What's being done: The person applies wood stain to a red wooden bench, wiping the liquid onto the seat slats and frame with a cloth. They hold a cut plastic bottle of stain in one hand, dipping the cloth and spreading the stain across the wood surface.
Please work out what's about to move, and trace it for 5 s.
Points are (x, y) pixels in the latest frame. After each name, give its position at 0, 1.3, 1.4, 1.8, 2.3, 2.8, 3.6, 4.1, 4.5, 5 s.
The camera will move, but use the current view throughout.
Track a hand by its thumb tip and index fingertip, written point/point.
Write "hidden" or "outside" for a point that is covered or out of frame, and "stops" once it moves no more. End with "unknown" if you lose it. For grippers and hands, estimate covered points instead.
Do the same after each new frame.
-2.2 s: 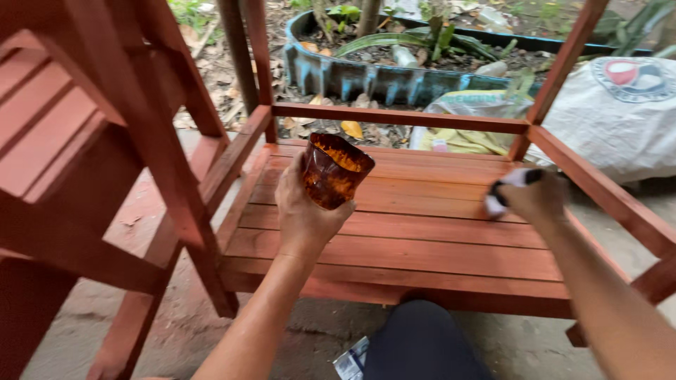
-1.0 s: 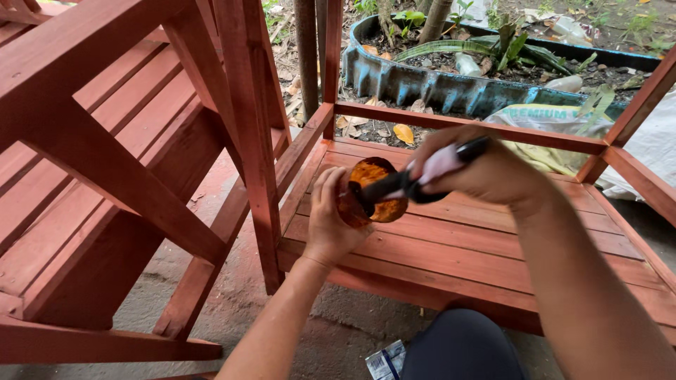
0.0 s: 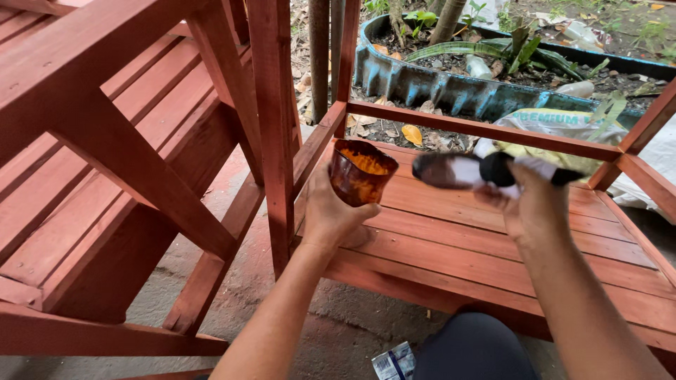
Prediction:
cut plastic bottle of stain: (360, 174) (356, 148) (356, 142) (355, 138) (352, 139) (372, 151) (383, 171) (408, 200) (404, 226) (399, 224)
cloth-wrapped brush with black handle: (491, 171) (589, 250) (536, 235) (391, 196) (372, 186) (483, 216) outside (558, 233) (507, 219) (424, 242)
left hand: (377, 207)/(334, 161) (378, 179)/(329, 124) (376, 177)/(327, 123) (375, 174)/(335, 117) (371, 177)/(327, 120) (389, 189)/(346, 133) (400, 206)/(359, 152) (409, 235)/(386, 170) (393, 263)/(387, 188) (391, 260)/(393, 192)
right hand: (514, 162)/(510, 161) (599, 239)/(612, 243) (546, 218)/(557, 220) (396, 188)/(397, 189) (358, 169)/(358, 180) (486, 209)/(490, 208) outside (553, 231)/(561, 226) (518, 237)/(516, 225) (421, 243)/(414, 241)

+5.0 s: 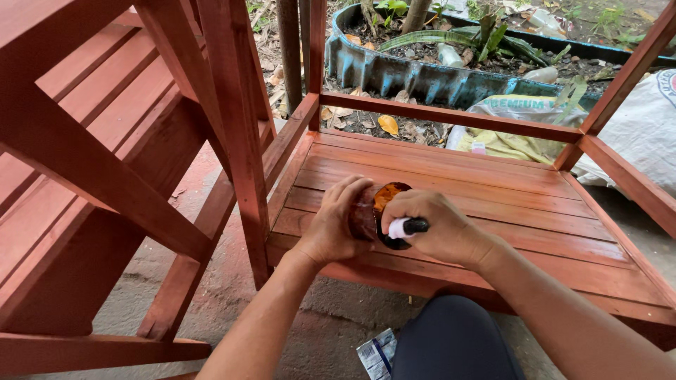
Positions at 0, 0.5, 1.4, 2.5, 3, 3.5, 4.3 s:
cut plastic bottle of stain: (375, 213) (355, 190) (332, 158) (327, 140) (368, 165) stops
cloth-wrapped brush with black handle: (399, 229) (471, 177) (456, 207) (395, 198) (560, 230) (661, 246) (663, 229)
left hand: (370, 249)/(368, 182) (365, 226)/(331, 165) (351, 195)/(303, 139) (350, 180)/(303, 117) (382, 202)/(344, 143) (382, 201)/(344, 138) (377, 199)/(339, 140)
right hand: (397, 230)/(390, 229) (487, 167)/(477, 165) (464, 197)/(465, 198) (398, 187)/(399, 187) (565, 223)/(578, 215) (659, 238)/outside (658, 231)/(668, 223)

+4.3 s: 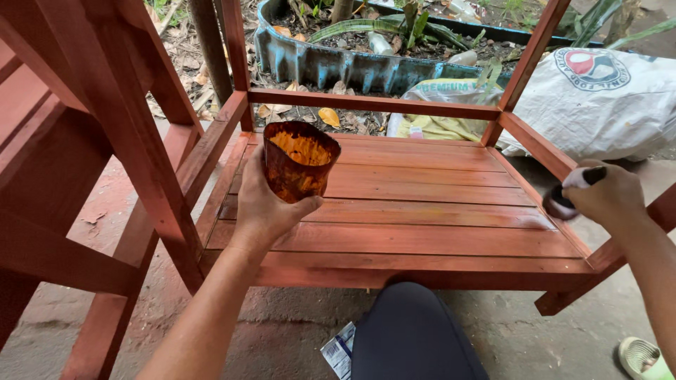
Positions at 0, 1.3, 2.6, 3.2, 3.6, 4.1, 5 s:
cut plastic bottle of stain: (299, 161) (246, 131) (292, 133) (277, 131) (271, 124) (269, 130) (283, 136)
cloth-wrapped brush with black handle: (568, 191) (297, 152) (510, 186) (475, 168) (320, 154) (320, 138) (484, 149)
left hand: (317, 199)/(269, 142) (279, 163)/(190, 109) (318, 167)/(257, 109) (303, 164)/(229, 102) (299, 161)/(224, 97) (300, 165)/(225, 98) (308, 166)/(248, 117)
right hand: (565, 193)/(572, 185) (274, 132)/(260, 130) (514, 176)/(531, 170) (465, 164)/(480, 156) (299, 146)/(305, 144) (305, 117)/(296, 108) (473, 144)/(489, 139)

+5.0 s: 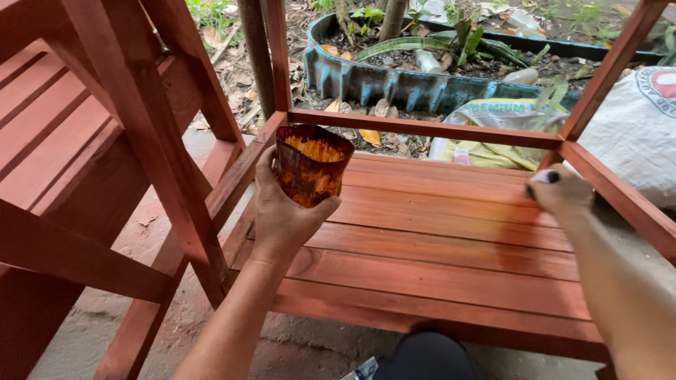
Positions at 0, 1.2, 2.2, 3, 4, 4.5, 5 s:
cut plastic bottle of stain: (312, 166) (307, 169) (320, 167) (300, 171) (371, 165) (393, 168) (365, 181)
cloth-wrapped brush with black handle: (541, 180) (382, 169) (509, 170) (331, 144) (526, 170) (532, 158) (456, 113)
left hand: (335, 197)/(278, 146) (327, 200)/(273, 146) (338, 197)/(290, 145) (318, 198)/(268, 147) (385, 192)/(340, 143) (407, 196)/(365, 150) (376, 210)/(337, 166)
right hand: (528, 175)/(548, 170) (386, 162)/(389, 159) (500, 166)/(516, 151) (316, 140)/(323, 139) (525, 165)/(536, 162) (533, 151)/(546, 152) (464, 100)/(462, 97)

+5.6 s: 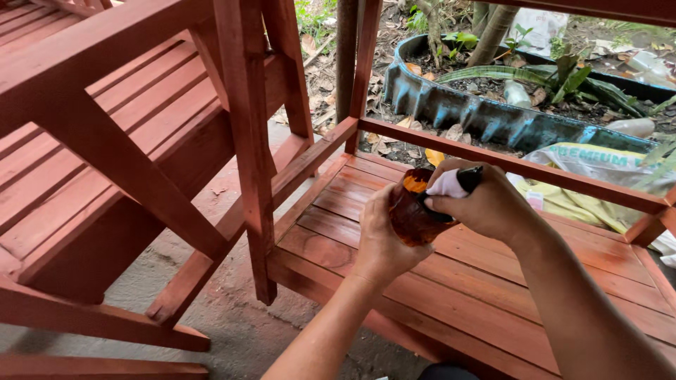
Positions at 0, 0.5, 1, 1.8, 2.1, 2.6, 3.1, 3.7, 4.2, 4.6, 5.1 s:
cut plastic bottle of stain: (417, 210) (368, 217) (313, 238) (305, 220) (300, 225) (322, 251) (326, 274) (306, 244) (309, 212) (304, 189) (306, 189)
cloth-wrapped brush with black handle: (445, 191) (447, 184) (420, 192) (377, 200) (421, 241) (461, 242) (352, 287) (337, 252) (399, 198) (454, 209) (385, 227)
left hand: (430, 243)/(396, 185) (382, 255)/(338, 198) (330, 264)/(284, 219) (327, 259)/(269, 206) (321, 263)/(266, 212) (324, 297)/(289, 225) (322, 304)/(300, 236) (318, 284)/(272, 218) (324, 260)/(276, 194) (312, 238)/(277, 168) (310, 241)/(277, 164)
right hand: (430, 205)/(434, 189) (457, 168)/(465, 164) (441, 188)/(430, 185) (359, 196)/(359, 200) (423, 230)/(426, 228) (470, 233)/(476, 227) (353, 292)/(347, 284) (343, 265)/(336, 252) (413, 201)/(423, 188) (471, 197)/(470, 197) (382, 219)/(379, 220)

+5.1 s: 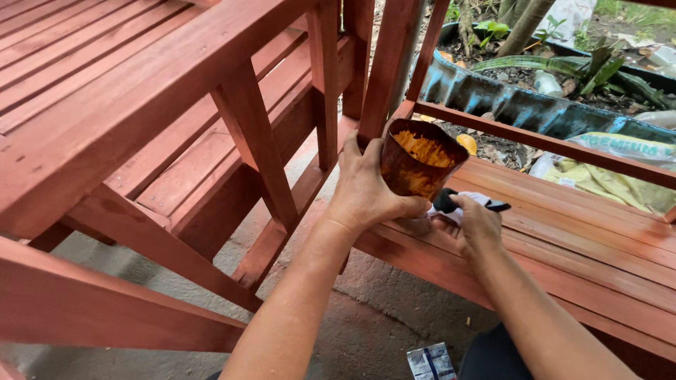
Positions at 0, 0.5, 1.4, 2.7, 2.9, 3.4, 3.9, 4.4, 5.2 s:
cut plastic bottle of stain: (420, 159) (424, 153) (416, 173) (418, 164) (418, 163) (417, 158) (410, 156) (414, 154) (420, 173)
cloth-wrapped brush with black handle: (456, 203) (461, 202) (445, 226) (673, 314) (624, 293) (486, 270) outside (669, 302) (512, 207)
left hand: (424, 206)/(388, 136) (426, 198)/(386, 135) (423, 219)/(377, 159) (419, 205)/(387, 149) (422, 204)/(388, 147) (424, 196)/(388, 143) (422, 191)/(381, 141) (424, 197)/(385, 140) (416, 215)/(396, 156)
right hand: (455, 195)/(449, 196) (462, 193)/(463, 196) (429, 211)/(430, 210) outside (616, 284)/(628, 280) (487, 269)/(486, 261) outside (654, 298)/outside (502, 199)/(523, 193)

